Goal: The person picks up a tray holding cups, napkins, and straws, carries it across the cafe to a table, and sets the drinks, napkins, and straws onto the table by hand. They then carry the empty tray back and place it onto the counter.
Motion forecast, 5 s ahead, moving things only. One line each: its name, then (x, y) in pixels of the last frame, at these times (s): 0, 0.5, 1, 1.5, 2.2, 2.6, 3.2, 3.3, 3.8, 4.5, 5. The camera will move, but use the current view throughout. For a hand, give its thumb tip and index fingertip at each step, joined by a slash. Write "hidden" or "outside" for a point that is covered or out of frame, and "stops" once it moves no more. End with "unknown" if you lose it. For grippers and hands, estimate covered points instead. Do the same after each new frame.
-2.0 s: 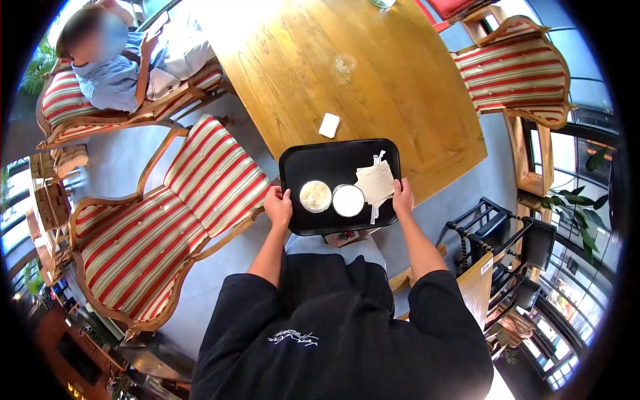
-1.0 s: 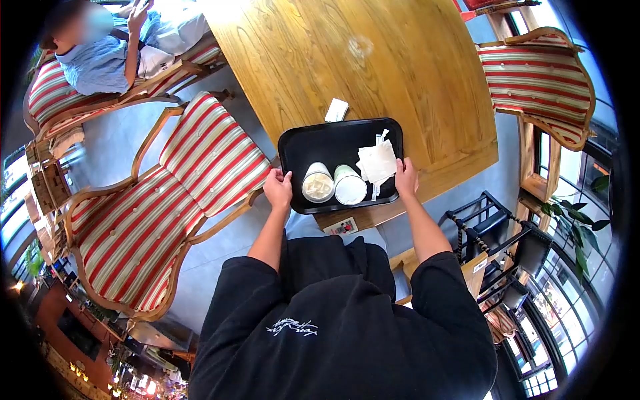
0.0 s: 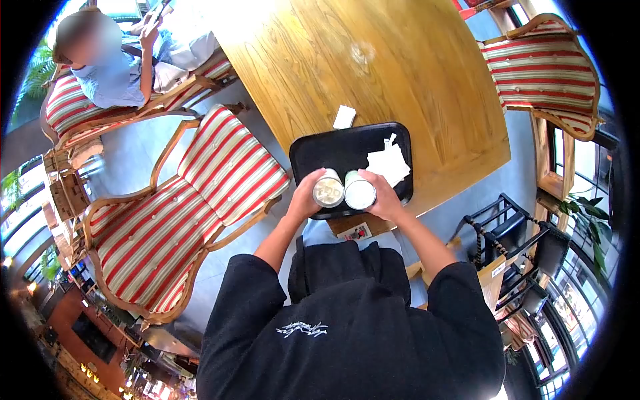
cup of coffee with cream topping: (328, 190) (320, 183) (271, 86) (274, 43) (271, 40) stops
cup of pale green drink with white foam: (360, 192) (365, 185) (347, 109) (307, 73) (296, 65) stops
stack of paper napkins: (389, 165) (389, 165) (389, 165) (389, 165) (389, 165) (389, 165) (387, 165) (385, 166) (385, 162) (387, 155) (376, 141)
paper-wrapped straws: (388, 148) (388, 148) (388, 148) (388, 148) (388, 148) (388, 148) (388, 148) (417, 170) (411, 166) (399, 176) (313, 156)
left hand: (330, 194)/(323, 170) (327, 194)/(316, 165) (288, 92)/(264, 75) (289, 49)/(264, 35) (283, 50)/(263, 34) (256, 93)/(253, 92) (387, 192)/(383, 197) (384, 197)/(379, 204) (393, 195)/(383, 199) (383, 192)/(380, 194) (301, 187)/(297, 188)
right hand: (362, 202)/(363, 174) (365, 198)/(369, 166) (343, 122)/(355, 88) (303, 80)/(313, 51) (293, 75)/(304, 49) (335, 112)/(341, 104) (394, 177)/(409, 178) (388, 180)/(397, 188) (390, 174)/(394, 184) (391, 166)/(391, 167) (390, 151)/(388, 143)

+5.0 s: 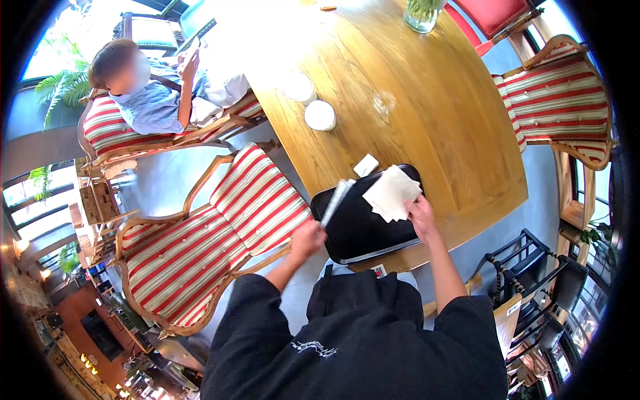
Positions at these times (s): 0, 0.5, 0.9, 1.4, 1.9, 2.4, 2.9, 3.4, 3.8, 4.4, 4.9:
black serving tray: (367, 216) (367, 216) (367, 216) (367, 216) (370, 214) (359, 263) (306, 340) (258, 372) (238, 384) outside outside
stack of paper napkins: (392, 193) (350, 148) (346, 94) (339, 83) (333, 92) (333, 92) (333, 92) hidden hidden hidden hidden
paper-wrapped straws: (334, 205) (276, 111) (305, 91) (308, 90) (303, 89) (303, 89) hidden hidden hidden hidden hidden
left hand: (323, 231)/(319, 231) (271, 129)/(267, 130) (278, 109)/(276, 107) (282, 110)/(277, 105) (331, 234)/(323, 234) (307, 290)/(306, 285) (309, 363)/(304, 360) (276, 387)/(274, 387) (257, 396)/(258, 396) outside outside
right hand: (405, 201)/(404, 193) (361, 149)/(358, 145) (354, 93)/(351, 91) (363, 83)/(366, 78) (423, 212)/(429, 210) (417, 248)/(419, 242) (314, 322)/(314, 317) (243, 357)/(245, 353) (220, 372)/(222, 369) (231, 399)/(233, 397) outside

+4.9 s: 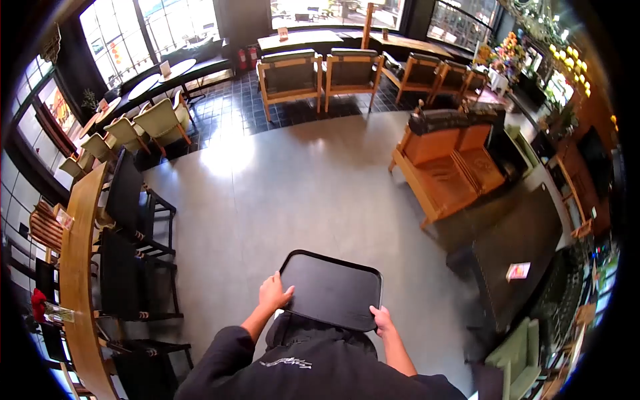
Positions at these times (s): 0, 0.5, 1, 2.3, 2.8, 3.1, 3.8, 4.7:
black serving tray: (330, 290) (332, 148) (339, 92) (415, 81) (452, 75) (469, 80) (485, 89) (505, 90)
left hand: (292, 288)/(275, 272) (326, 168)/(331, 158) (333, 103)/(334, 103) (407, 82)/(405, 83) (450, 78)/(448, 78) (464, 81)/(462, 80) (481, 90)/(479, 90) (503, 92)/(502, 91)
right hand: (371, 306)/(367, 304) (359, 173)/(357, 177) (371, 93)/(369, 97) (470, 31)/(468, 31) (492, 44)/(491, 43) (505, 53)/(504, 53) (518, 59)/(518, 58) (520, 109)/(520, 110)

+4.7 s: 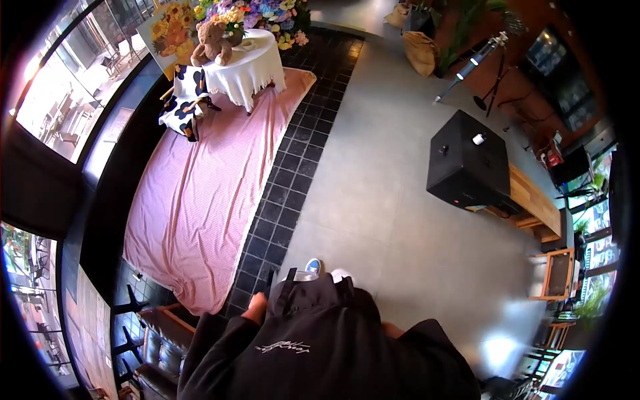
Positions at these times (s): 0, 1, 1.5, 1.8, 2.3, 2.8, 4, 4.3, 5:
black serving tray: (268, 285) (304, 101) (324, 24) (322, 31) outside outside outside outside outside
left hand: (270, 304)/(263, 300) (301, 105)/(294, 107) (324, 25)/(319, 27) (321, 32)/(317, 33) outside outside outside outside outside
right hand: (374, 313)/(374, 316) (367, 64)/(366, 65) (375, 62)/(376, 65) (365, 7)/(364, 10) (369, 11)/(369, 12) outside outside outside outside

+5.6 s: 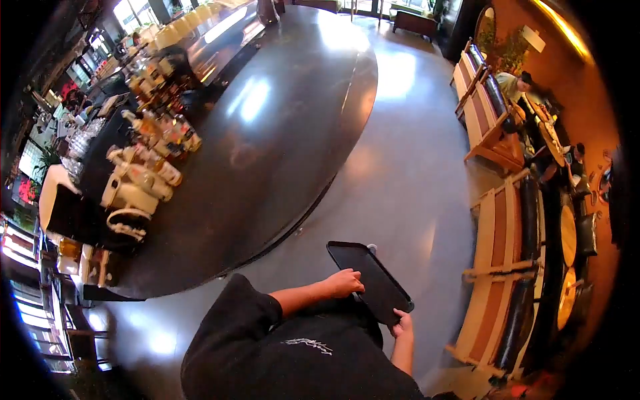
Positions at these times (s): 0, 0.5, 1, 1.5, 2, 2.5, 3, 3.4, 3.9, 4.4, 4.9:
black serving tray: (370, 283) (430, 185) (426, 108) (418, 63) (390, 35) (359, 21) (318, 6) (291, 5) (262, 6) (236, 10) (214, 14)
left hand: (351, 292)/(361, 290) (400, 143)/(396, 146) (417, 51)/(413, 52) (393, 34)/(388, 34) (372, 5)/(370, 6) (336, 4)/(335, 5) outside outside/(275, 1) (248, 6)/(248, 7) (222, 10)/(222, 11) (211, 23)/(211, 23)
right hand: (395, 308)/(391, 303) (441, 196)/(443, 192) (437, 134)/(437, 136) (423, 63)/(422, 63) (396, 35)/(396, 36) (363, 20)/(363, 21) (323, 5)/(323, 5) (302, 7)/(304, 8) (266, 4)/(265, 4) (251, 9)/(253, 10) (217, 11)/(217, 12)

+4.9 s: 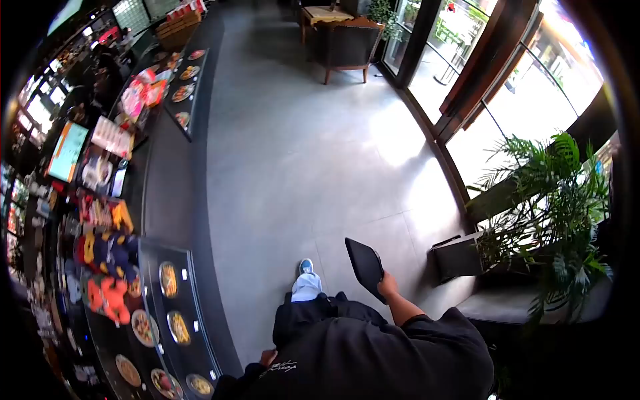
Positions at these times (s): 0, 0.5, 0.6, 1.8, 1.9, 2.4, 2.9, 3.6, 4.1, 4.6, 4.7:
black serving tray: (366, 269) (355, 211) (350, 192) (282, 52) (276, 48) (256, 14) (239, 3) outside outside outside outside
left hand: (280, 347)/(276, 350) (251, 142)/(250, 148) (247, 150)/(246, 157) (231, 41)/(231, 43) (228, 40)/(228, 42) (234, 17)/(234, 20) (235, 4)/(233, 8) outside outside outside outside
right hand: (382, 283)/(382, 275) (352, 221)/(359, 223) (347, 202)/(352, 203) (281, 53)/(285, 55) (278, 47)/(282, 48) (261, 14)/(262, 13) (244, 2)/(245, 3) outside outside outside outside

